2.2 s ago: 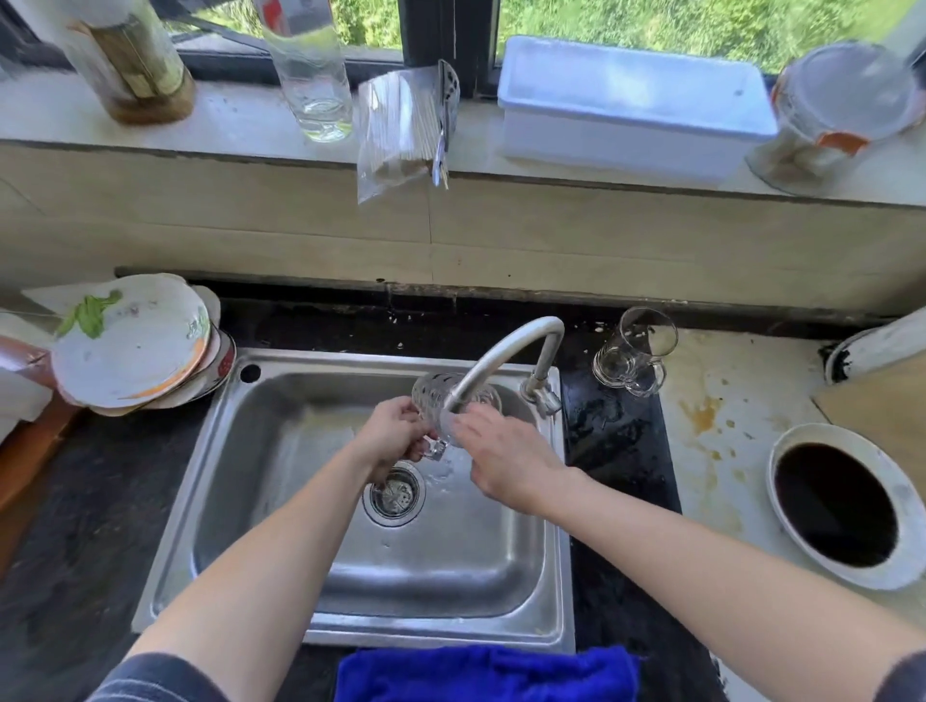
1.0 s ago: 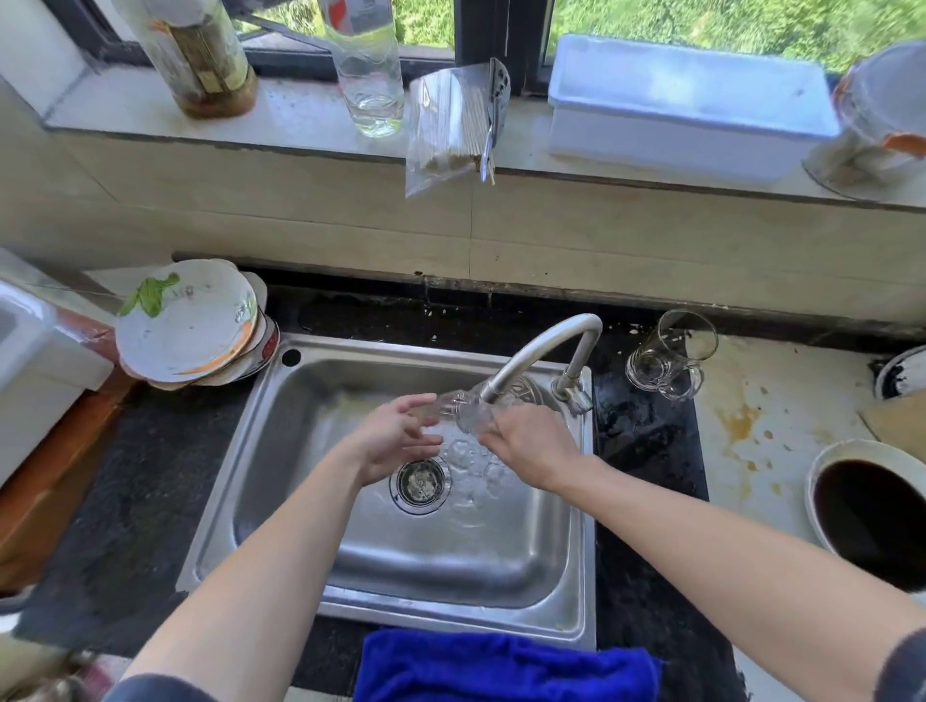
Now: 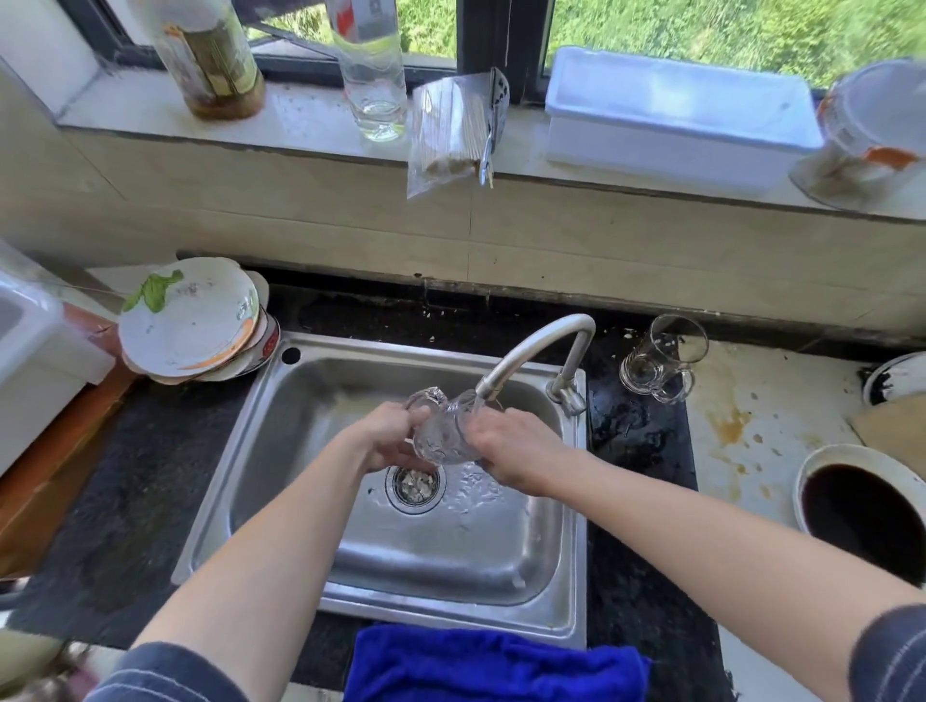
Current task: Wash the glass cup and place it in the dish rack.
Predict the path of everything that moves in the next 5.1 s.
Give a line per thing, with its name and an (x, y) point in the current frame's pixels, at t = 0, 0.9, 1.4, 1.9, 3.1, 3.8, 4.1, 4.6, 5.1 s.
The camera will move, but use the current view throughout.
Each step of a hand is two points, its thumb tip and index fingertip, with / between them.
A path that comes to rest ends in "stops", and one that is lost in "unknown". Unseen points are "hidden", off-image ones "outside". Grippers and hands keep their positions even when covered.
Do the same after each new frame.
patterned glass mug: (444, 428) (441, 433) (437, 432) (450, 431) (492, 453) (478, 424) (483, 429) (482, 420) (471, 444)
left hand: (426, 411)/(434, 422) (441, 421)/(453, 435) (420, 417)/(445, 428) (433, 397)/(462, 419) (463, 411)/(461, 405) (449, 409)/(446, 420) (449, 424)/(452, 431) (448, 421)/(453, 424) (444, 433)/(445, 455)
right hand: (481, 448)/(460, 439) (461, 463)/(446, 456) (440, 464)/(446, 459) (452, 424)/(483, 429) (489, 421)/(486, 418) (472, 392)/(504, 365) (481, 372)/(499, 366) (478, 376)/(479, 378) (464, 385)/(500, 386)

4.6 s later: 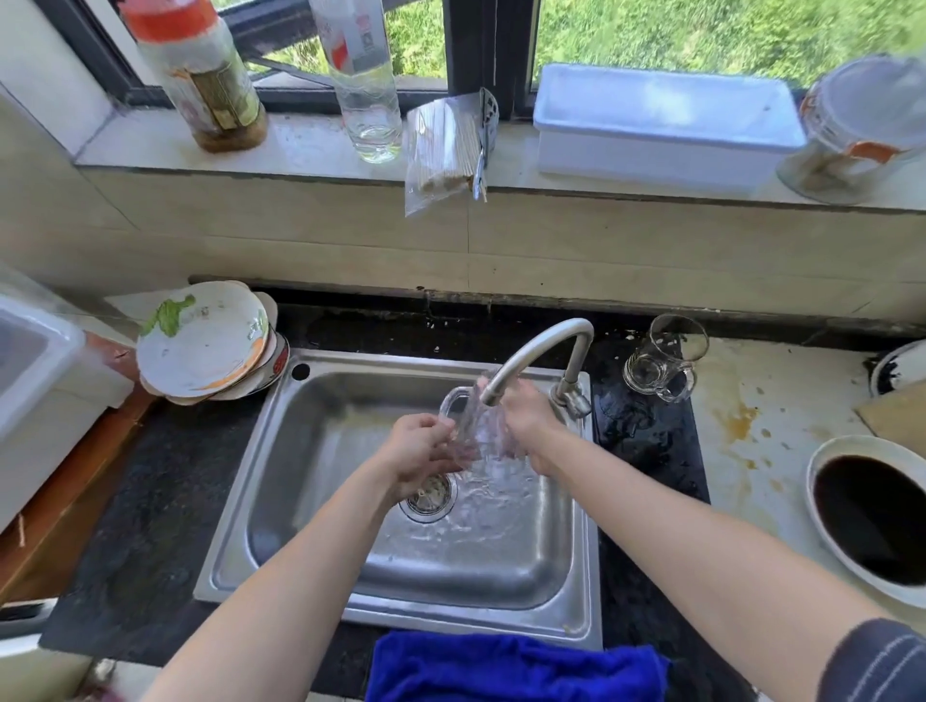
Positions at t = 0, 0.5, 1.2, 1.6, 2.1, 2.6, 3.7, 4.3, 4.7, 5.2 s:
patterned glass mug: (488, 426) (478, 449) (476, 439) (469, 436) (469, 421) (466, 417) (462, 446) (460, 449) (466, 445) (499, 431)
left hand: (454, 428)/(459, 430) (451, 439)/(453, 461) (460, 449)/(469, 461) (449, 435)/(457, 452) (450, 437)/(460, 450) (441, 425)/(452, 451) (423, 454)/(437, 441) (432, 445)/(429, 447) (427, 436)/(426, 445) (448, 400)/(456, 396)
right hand: (482, 382)/(483, 384) (468, 392)/(505, 391) (475, 383)/(472, 401) (457, 398)/(478, 398) (502, 362)/(500, 390) (487, 387)/(495, 371) (489, 398)/(487, 419) (476, 401)/(471, 410) (491, 392)/(488, 419) (521, 401)/(500, 421)

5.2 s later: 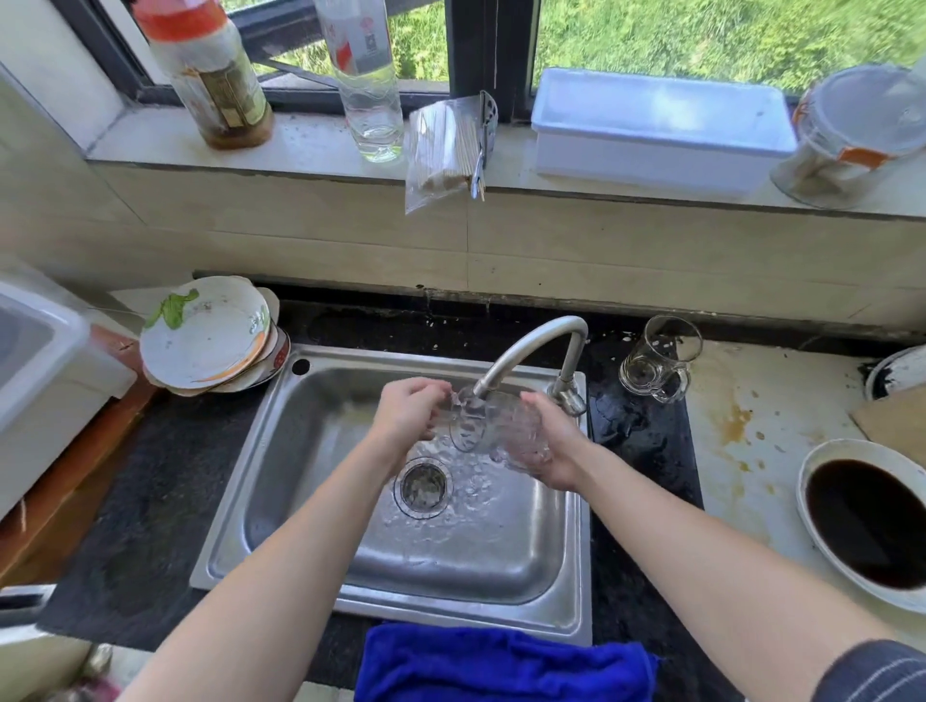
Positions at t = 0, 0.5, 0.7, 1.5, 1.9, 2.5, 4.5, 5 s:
patterned glass mug: (493, 426) (466, 415) (473, 416) (489, 438) (488, 456) (737, 526) hidden hidden
left hand: (443, 394)/(452, 390) (427, 418)/(444, 424) (441, 409)/(454, 421) (464, 409)/(477, 427) (463, 417)/(472, 433) (615, 460)/(600, 478) unknown
right hand: (516, 396)/(495, 416) (499, 433)/(493, 426) (485, 429)/(495, 436) (524, 428)/(517, 435) (505, 465)/(526, 475) (717, 521)/(711, 548) unknown

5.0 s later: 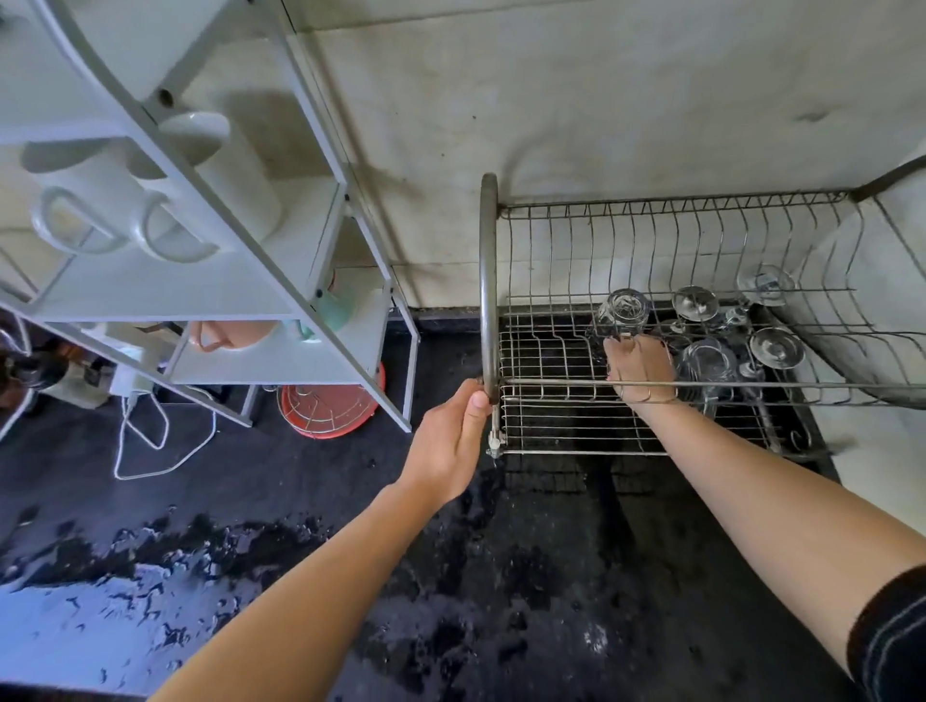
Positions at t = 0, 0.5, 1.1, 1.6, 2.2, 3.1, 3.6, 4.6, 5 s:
patterned glass mug: (622, 318) (588, 352) hidden hidden hidden hidden hidden hidden hidden
left hand: (482, 389)/(487, 412) (300, 488)/(305, 489) outside outside outside outside outside outside outside
right hand: (611, 336)/(614, 375) (465, 475)/(473, 478) outside outside outside outside outside outside outside

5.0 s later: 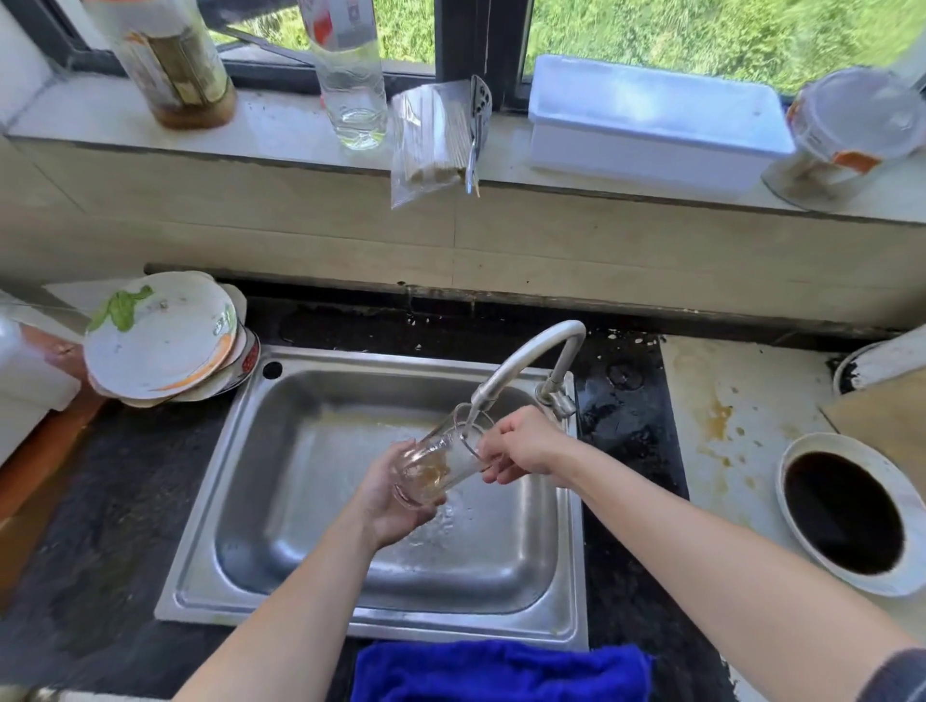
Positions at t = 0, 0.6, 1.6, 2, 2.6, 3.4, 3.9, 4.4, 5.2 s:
smooth clear glass mug: (440, 460) (439, 450) (439, 445) (443, 452) (444, 452) (438, 437) (471, 429) (451, 410) (451, 435)
left hand: (426, 444)/(450, 457) (414, 430)/(443, 455) (415, 433)/(444, 450) (417, 434)/(441, 449) (427, 431)/(441, 451) (410, 438)/(431, 429) (452, 404)/(474, 444) (432, 379)/(454, 388) (445, 386)/(451, 406)
right hand: (485, 447)/(484, 456) (472, 434)/(480, 431) (476, 432)/(480, 438) (482, 442)/(485, 452) (487, 446)/(484, 457) (467, 434)/(476, 447) (514, 435)/(511, 447) (486, 444)/(490, 417) (478, 478)/(457, 438)

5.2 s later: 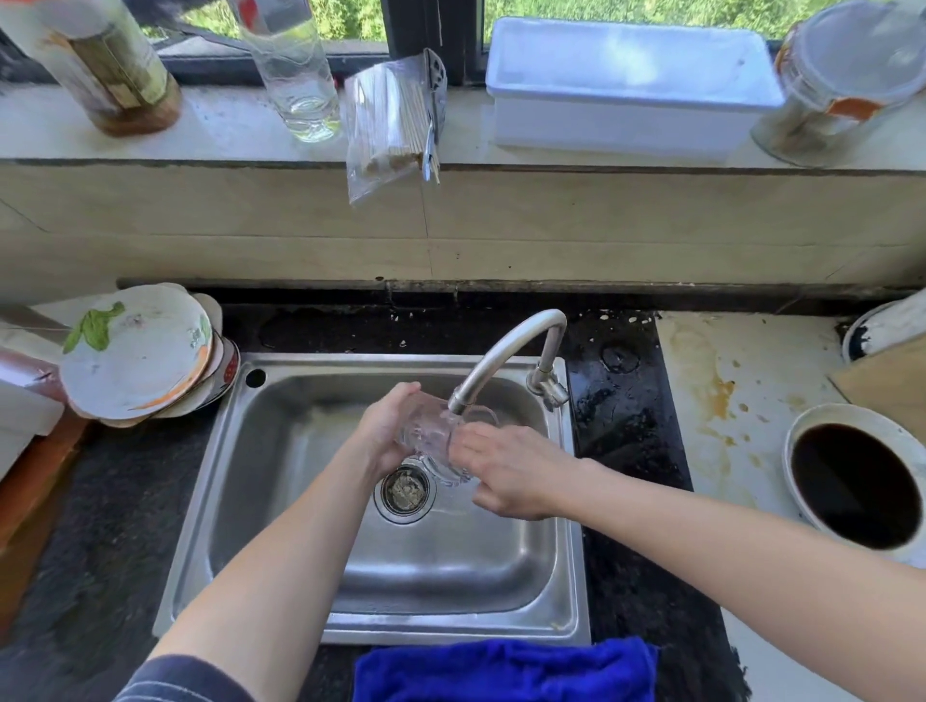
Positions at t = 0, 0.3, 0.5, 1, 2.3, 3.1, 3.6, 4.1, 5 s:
smooth clear glass mug: (437, 434) (434, 443) (430, 442) (425, 448) (420, 434) (419, 443) (409, 447) (402, 474) (438, 463)
left hand: (426, 385)/(436, 404) (424, 396)/(429, 412) (415, 397)/(419, 411) (432, 414)/(448, 434) (410, 403)/(430, 415) (401, 417)/(424, 429) (394, 423)/(428, 441) (411, 437)/(428, 456) (424, 438)/(434, 454)
right hand: (463, 479)/(441, 438) (433, 497)/(428, 445) (454, 486)/(436, 450) (460, 472)/(459, 473) (451, 474)/(433, 454) (448, 479)/(442, 475) (415, 479)/(422, 475) (425, 515)/(413, 490) (454, 424)/(466, 434)

